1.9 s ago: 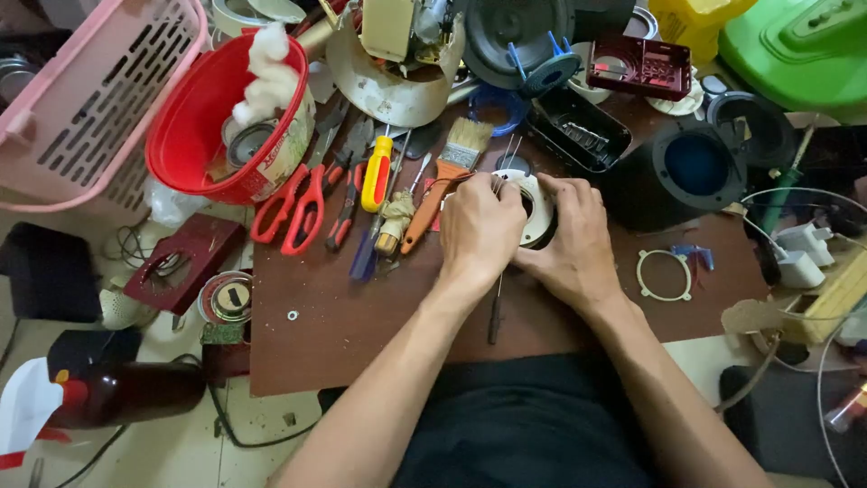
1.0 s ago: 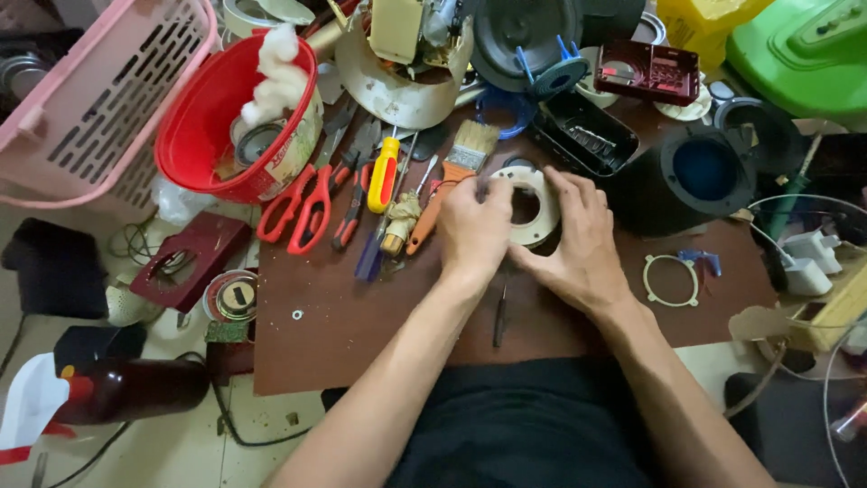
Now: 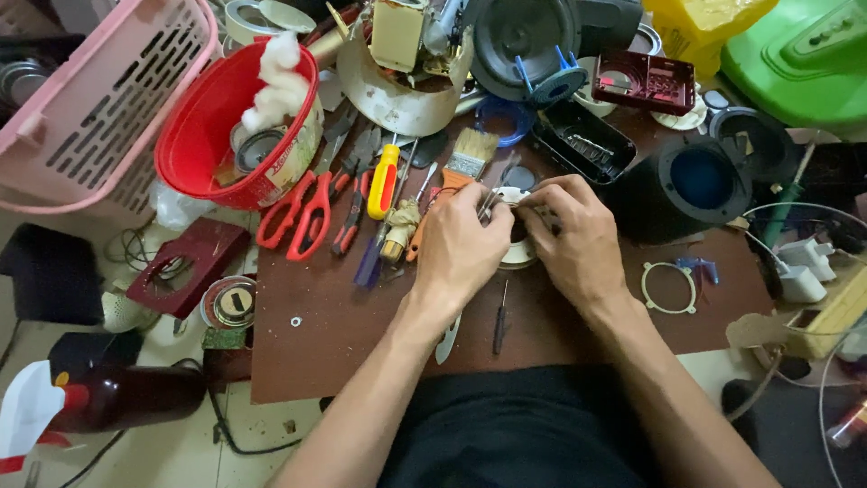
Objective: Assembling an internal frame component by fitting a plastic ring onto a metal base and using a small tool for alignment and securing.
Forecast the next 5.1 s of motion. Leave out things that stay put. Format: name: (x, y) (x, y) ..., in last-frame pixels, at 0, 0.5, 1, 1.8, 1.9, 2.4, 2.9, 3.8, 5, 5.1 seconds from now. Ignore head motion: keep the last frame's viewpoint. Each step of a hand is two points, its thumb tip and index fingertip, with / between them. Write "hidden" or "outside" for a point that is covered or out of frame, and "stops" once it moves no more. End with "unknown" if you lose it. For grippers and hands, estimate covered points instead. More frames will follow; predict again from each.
cream plastic ring on round metal base: (520, 228) (531, 251) (535, 253) (553, 258) (557, 251) (549, 245) (538, 244) (541, 243) (538, 231) (537, 231)
metal tweezers: (494, 187) (530, 208) (538, 213) (560, 212) (559, 208) (532, 188) (484, 188) (509, 189) (539, 233) (541, 233)
left hand: (504, 211)/(503, 217) (515, 244)/(515, 223) (529, 228)/(532, 221) (557, 233)/(543, 235) (553, 231)/(538, 233) (535, 213)/(524, 211) (504, 194)/(505, 200) (525, 207)/(519, 216) (533, 247)/(534, 238) (535, 245)/(535, 240)
right hand: (523, 209)/(523, 203) (532, 223)/(531, 220) (547, 219)/(547, 213) (567, 223)/(563, 221) (559, 230)/(566, 207) (535, 271)/(561, 209) (528, 261)/(561, 215) (560, 220)/(560, 218) (530, 266)/(574, 202) (529, 265)/(572, 202)

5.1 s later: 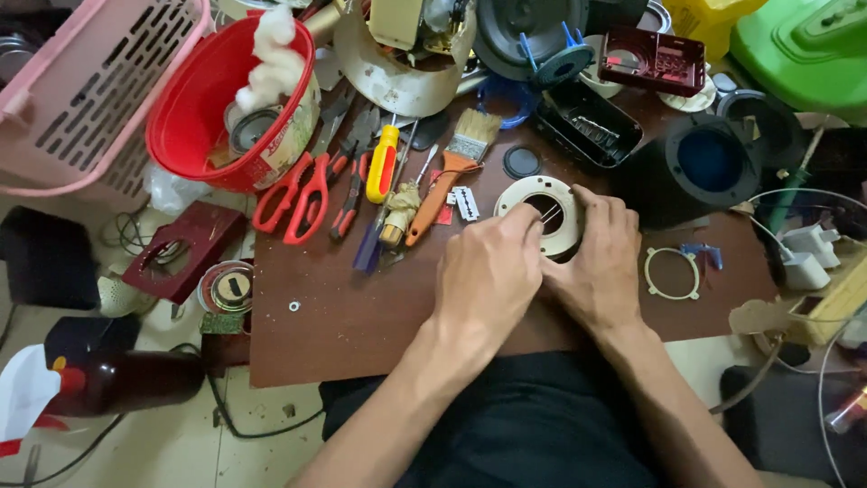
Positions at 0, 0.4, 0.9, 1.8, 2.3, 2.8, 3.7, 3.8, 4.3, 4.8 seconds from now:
cream plastic ring on round metal base: (539, 216) (539, 215) (538, 215) (539, 211) (539, 211) (558, 213) (559, 211) (558, 212) (572, 207) (573, 208)
metal tweezers: (545, 217) hidden hidden hidden hidden (508, 189) (484, 306) (484, 306) hidden hidden
double-edge razor blade: (466, 203) (466, 203) (466, 203) (466, 203) (466, 203) (466, 203) (488, 190) (490, 188) (570, 191) (570, 194)
left hand: (539, 229)/(538, 224) (553, 252)/(539, 252) (552, 249)/(552, 246) (543, 244)/(550, 233) (544, 243)/(552, 237) (507, 213)/(503, 203) (485, 205)/(469, 187) (499, 190)/(494, 191) (560, 192)/(555, 195) (566, 197)/(563, 202)
right hand: (531, 250)/(576, 186) (537, 251)/(574, 188) (551, 234)/(578, 196) (553, 244)/(578, 194) (549, 246)/(577, 195) (526, 248)/(600, 182) (523, 250)/(614, 163) (522, 251)/(612, 163) (528, 248)/(602, 161) (533, 250)/(600, 166)

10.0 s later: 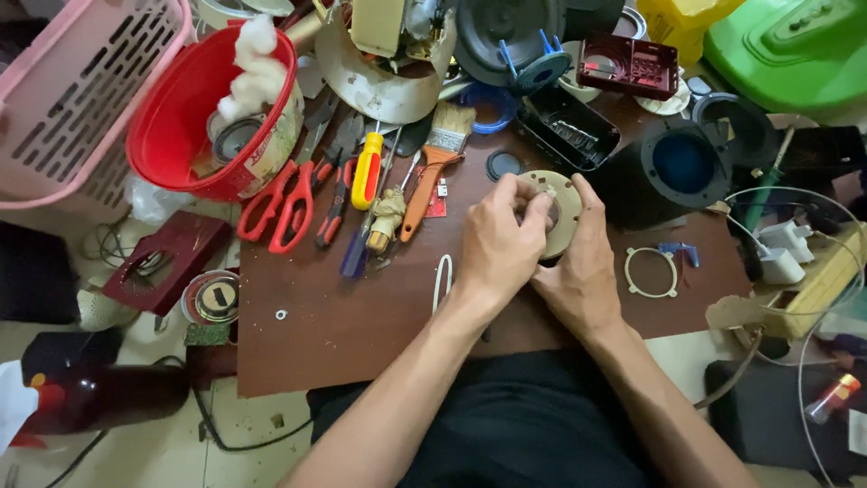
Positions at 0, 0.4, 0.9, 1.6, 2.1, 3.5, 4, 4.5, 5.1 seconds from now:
cream plastic ring on round metal base: (551, 213) (551, 213) (554, 210) (554, 205) (552, 203) (535, 216) (536, 217) (534, 216) (522, 217)
double-edge razor blade: (547, 195) (549, 197) (528, 207) (538, 197) (539, 206) (526, 199) (532, 201) (516, 200) (497, 199)
left hand: (547, 198)/(540, 200) (551, 202)/(544, 207) (548, 210)/(537, 208) (546, 194)/(546, 205) (551, 210)/(556, 221) (530, 199)/(530, 198) (530, 200)/(534, 201) (529, 223)/(540, 221) (507, 204)/(500, 199)
right hand: (514, 254)/(575, 172) (515, 255)/(576, 175) (521, 250)/(592, 168) (516, 246)/(589, 169) (523, 248)/(591, 171) (506, 256)/(559, 183) (509, 253)/(561, 185) (509, 256)/(562, 182) (498, 249)/(553, 196)

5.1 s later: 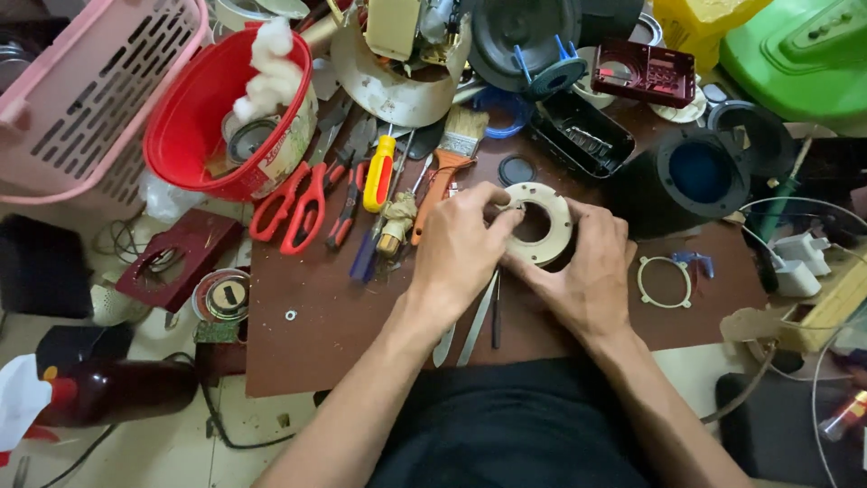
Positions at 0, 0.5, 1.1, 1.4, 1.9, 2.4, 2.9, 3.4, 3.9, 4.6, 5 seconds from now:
metal tweezers: (478, 317) (478, 317) (478, 317) (478, 317) (478, 317) (478, 317) (478, 317) (495, 291) (485, 262) (489, 231) (489, 236)
double-edge razor blade: (509, 206) hidden hidden hidden hidden hidden hidden (454, 253) stops
left hand: (519, 212)/(512, 206) (487, 213)/(484, 211) (479, 245)/(472, 237) (480, 245)/(474, 238) (478, 246)/(473, 238) (479, 246)/(474, 238) (477, 251)/(469, 245) (501, 324)/(476, 304) (484, 284)/(473, 287) (490, 252)/(489, 245) (498, 272)/(508, 259)
right hand: (509, 256)/(565, 204) (503, 261)/(566, 215) (536, 219)/(546, 200) (522, 209)/(519, 198) (529, 199)/(527, 196) (542, 190)/(541, 192) (585, 214)/(574, 235) (508, 254)/(575, 188) (508, 246)/(576, 184) (503, 253)/(578, 186) (514, 258)/(578, 197)

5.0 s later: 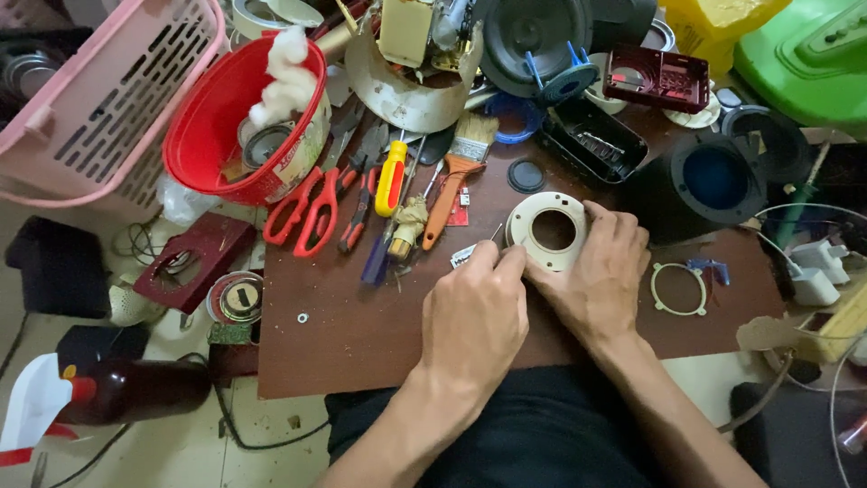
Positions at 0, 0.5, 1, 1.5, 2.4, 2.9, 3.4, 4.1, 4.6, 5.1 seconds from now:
left hand: (508, 276)/(518, 263) (510, 282)/(522, 261) (507, 277)/(517, 259) (512, 275)/(519, 253) (511, 274)/(520, 246) (515, 273)/(522, 249) (513, 272)/(520, 245) (510, 272)/(519, 262) (512, 267)/(524, 250) (511, 263)/(521, 248)

